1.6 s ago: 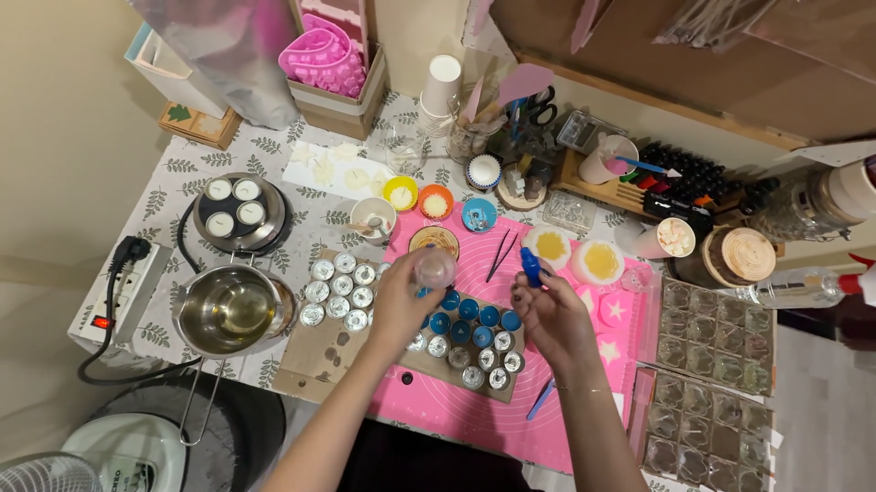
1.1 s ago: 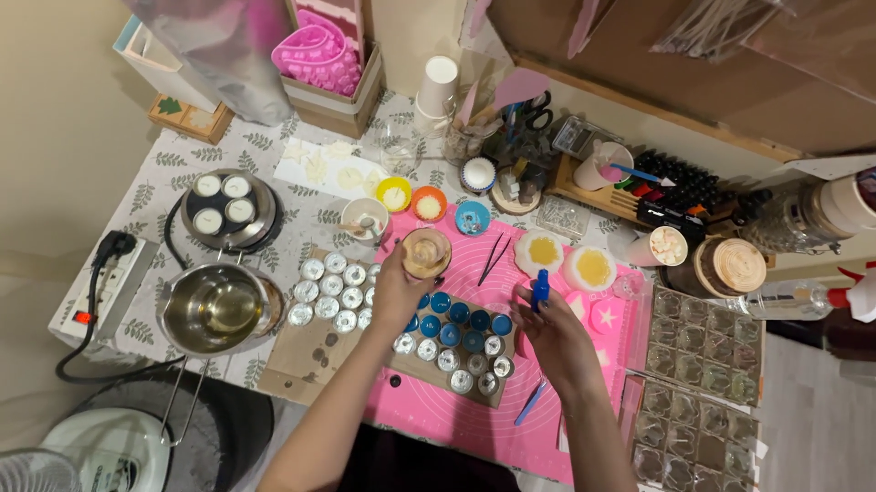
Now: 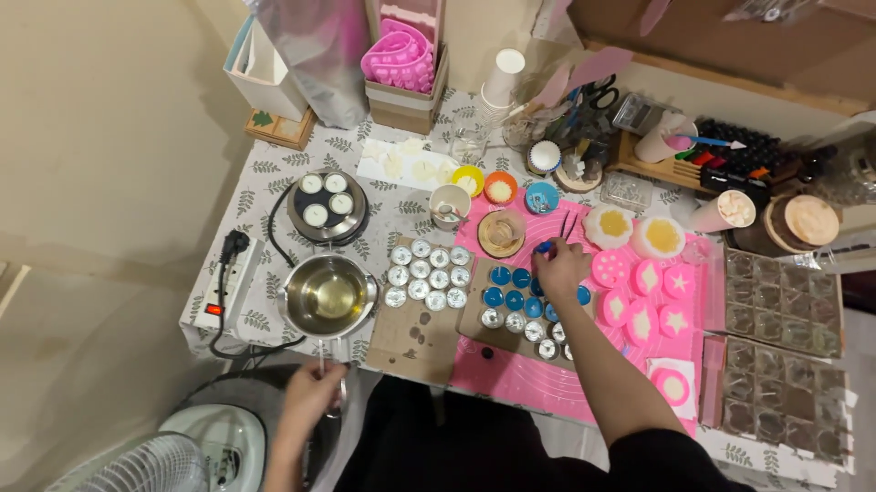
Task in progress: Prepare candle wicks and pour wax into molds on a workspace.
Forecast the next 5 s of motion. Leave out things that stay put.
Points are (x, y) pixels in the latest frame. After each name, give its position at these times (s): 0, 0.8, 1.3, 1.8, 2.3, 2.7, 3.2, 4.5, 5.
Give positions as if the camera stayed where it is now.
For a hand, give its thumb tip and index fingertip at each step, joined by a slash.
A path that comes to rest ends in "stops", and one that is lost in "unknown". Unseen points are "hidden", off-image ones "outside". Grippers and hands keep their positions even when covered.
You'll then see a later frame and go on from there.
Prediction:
clear plastic box of wicks: (627, 191) (627, 191) (627, 191) (627, 191) (627, 191) (627, 191) (627, 191) (639, 189) (678, 263)
left hand: (342, 366)/(335, 370) (339, 357)/(344, 364) (331, 355)/(336, 361) (299, 390)/(275, 365) (376, 296)/(384, 309) (501, 321)/(498, 302) (668, 389)/(653, 341) (626, 257)/(605, 220) (640, 233)/(661, 244)
right hand: (537, 255)/(551, 242) (569, 267)/(580, 264) (650, 368)/(670, 370) (626, 366)/(661, 362) (519, 328)/(511, 339) (711, 450)/(699, 445) (769, 403)/(779, 389) (637, 213)/(659, 180) (694, 291)/(711, 246)

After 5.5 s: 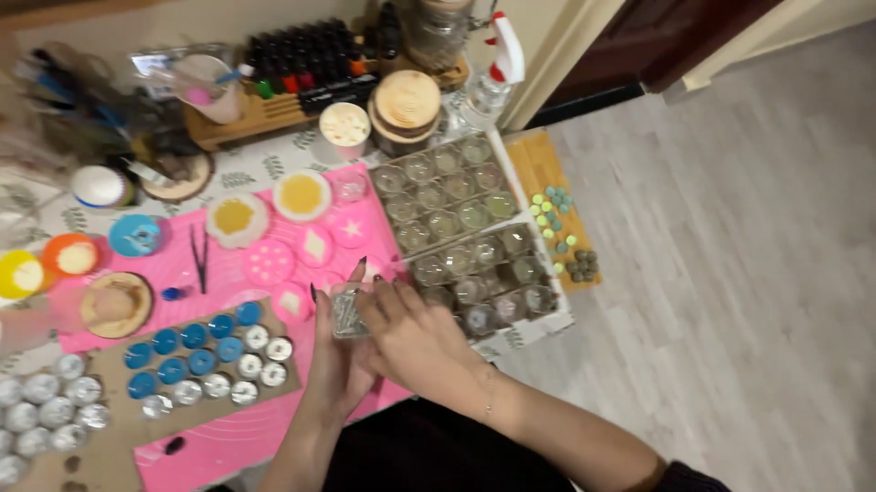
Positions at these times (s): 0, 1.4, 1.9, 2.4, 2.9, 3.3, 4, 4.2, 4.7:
clear plastic box of wicks: (355, 310) (543, 327) (523, 294) (522, 299) (514, 298) (515, 301) (526, 298) (465, 306) (382, 387)
candle wick with metal tab: hidden hidden hidden hidden (553, 273) (557, 274) (576, 271) (574, 266) (526, 274)
left hand: (319, 289)/(368, 263) (515, 279)/(533, 289) (486, 279)/(509, 271) (486, 286)/(509, 276) (470, 290)/(496, 277) (472, 292)/(498, 279) (484, 286)/(509, 277) (422, 318)/(442, 300) (331, 402)/(346, 391)
right hand: (372, 346)/(367, 294) (570, 259)/(558, 252) (586, 295)/(578, 278) (571, 291)/(569, 282) (564, 270)/(554, 266) (567, 270)/(558, 267) (587, 262)/(579, 258) (588, 260)/(578, 254) (539, 268)/(529, 268)

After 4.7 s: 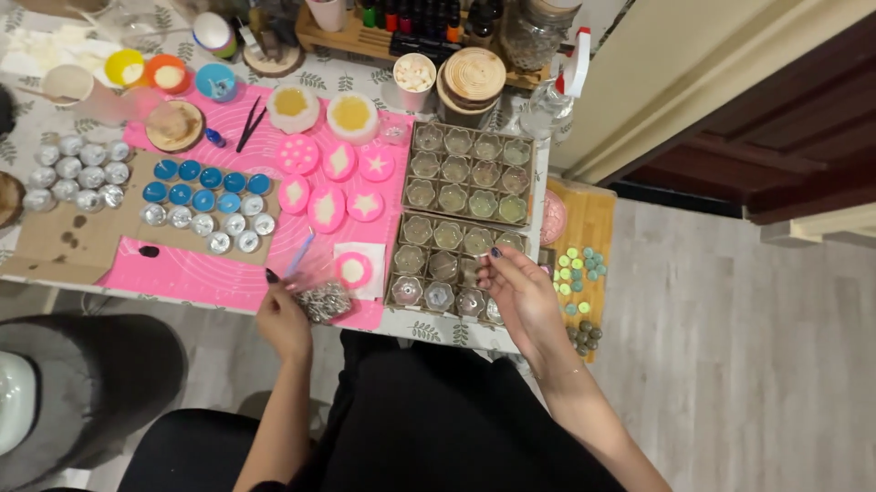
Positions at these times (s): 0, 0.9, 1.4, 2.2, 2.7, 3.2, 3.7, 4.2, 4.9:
clear plastic box of wicks: (323, 301) (305, 283) stops
candle wick with metal tab: (485, 256) (452, 243) (468, 258) (485, 282) (492, 277) (490, 278) (523, 250) stops
left hand: (272, 280)/(292, 283) (389, 255)/(391, 238) (451, 265)/(465, 256) (467, 284)/(475, 278) (471, 283)/(481, 275) (470, 277)/(482, 267) (432, 251)/(433, 228) (379, 249)/(378, 226) (341, 262)/(332, 238)
right hand: (498, 256)/(491, 252) (467, 246)/(460, 238) (484, 262)/(473, 253) (503, 288)/(490, 281) (506, 284)/(496, 275) (509, 281)/(501, 275) (534, 254)/(534, 249) (521, 251)/(518, 248) (531, 243)/(525, 238)

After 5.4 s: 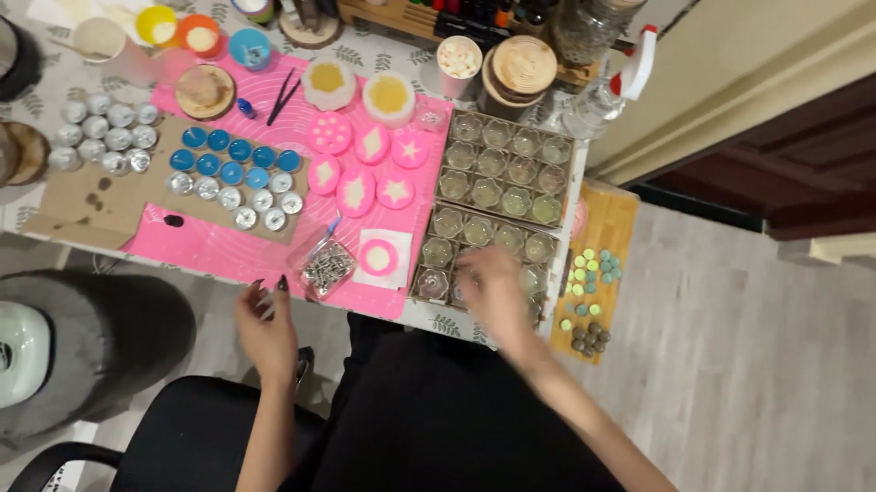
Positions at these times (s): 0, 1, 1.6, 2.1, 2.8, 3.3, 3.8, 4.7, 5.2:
candle wick with metal tab: hidden hidden (427, 228) (476, 252) (514, 261) (563, 281) (547, 281) (545, 285) hidden
left hand: (278, 287)/(258, 285) (276, 240)/(271, 239) (406, 227)/(420, 224) (460, 250)/(471, 247) (494, 258)/(503, 252) (437, 244)/(439, 221) (395, 240)/(397, 225) (300, 273)/(301, 267) (277, 265)/(276, 260)
right hand: (463, 276)/(461, 263) (345, 252)/(341, 243) (438, 235)/(430, 226) (493, 258)/(485, 250) (530, 271)/(522, 264) (573, 283)/(572, 279) (550, 285)/(549, 277) (573, 276)/(576, 269) (334, 269)/(334, 259)

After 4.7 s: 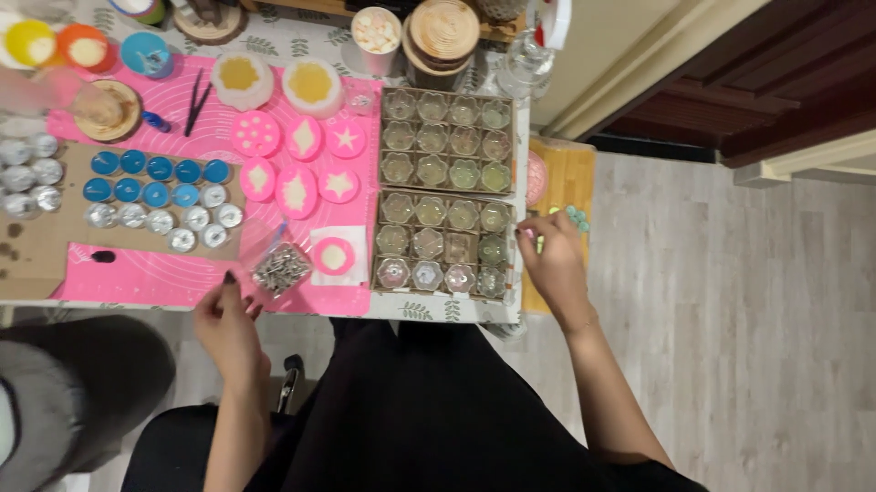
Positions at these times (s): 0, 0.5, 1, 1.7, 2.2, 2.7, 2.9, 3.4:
candle wick with metal tab: hidden hidden hidden (262, 252) (275, 255) (325, 253) (341, 252) (451, 236)
left hand: (239, 282)/(242, 276) (218, 279)/(218, 274) (212, 267)/(203, 258) (215, 265)/(206, 250) (227, 255)/(248, 250) (312, 256)/(328, 250) (325, 255)/(338, 248) (315, 249)/(316, 219)
right hand: (518, 236)/(520, 229) (276, 272)/(275, 262) (270, 256)/(268, 249) (267, 259)/(269, 255) (290, 258)/(283, 255) (339, 255)/(328, 253) (356, 256)/(345, 250) (457, 242)/(455, 235)

